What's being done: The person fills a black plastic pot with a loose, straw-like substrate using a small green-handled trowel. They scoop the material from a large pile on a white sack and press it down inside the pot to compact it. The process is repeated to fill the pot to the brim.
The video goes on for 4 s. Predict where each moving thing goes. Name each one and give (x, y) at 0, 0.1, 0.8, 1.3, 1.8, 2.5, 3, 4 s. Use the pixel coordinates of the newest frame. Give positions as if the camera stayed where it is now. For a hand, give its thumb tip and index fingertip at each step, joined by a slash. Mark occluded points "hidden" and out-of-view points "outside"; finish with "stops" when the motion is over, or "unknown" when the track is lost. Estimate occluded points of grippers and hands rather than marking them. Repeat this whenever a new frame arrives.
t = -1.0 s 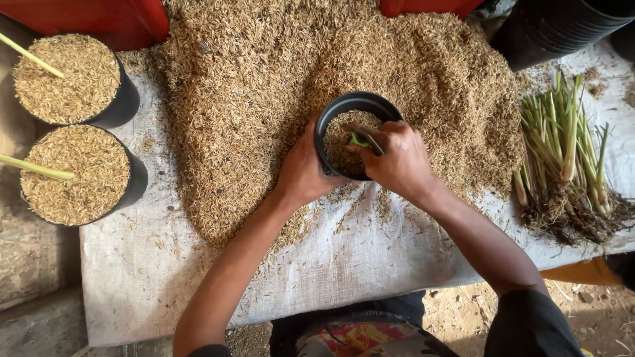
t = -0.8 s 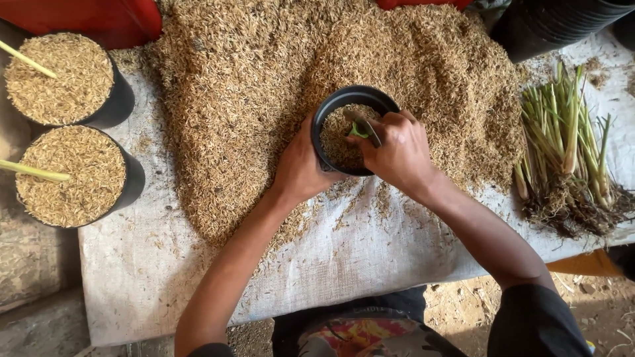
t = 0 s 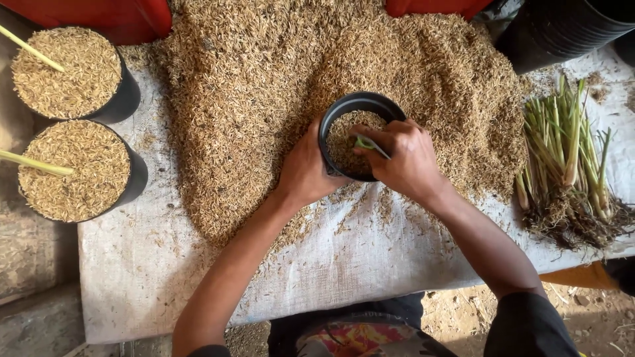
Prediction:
green-handled black trowel: (370, 145) (369, 145) (367, 139) (370, 123) (374, 128) (428, 109) (455, 133) (443, 148)
right hand: (365, 149)/(361, 136) (362, 152)/(355, 135) (358, 147)/(353, 130) (359, 137)/(369, 135) (361, 143)/(374, 145) (389, 119)/(393, 105) (408, 135)/(408, 125) (460, 171)/(448, 159)

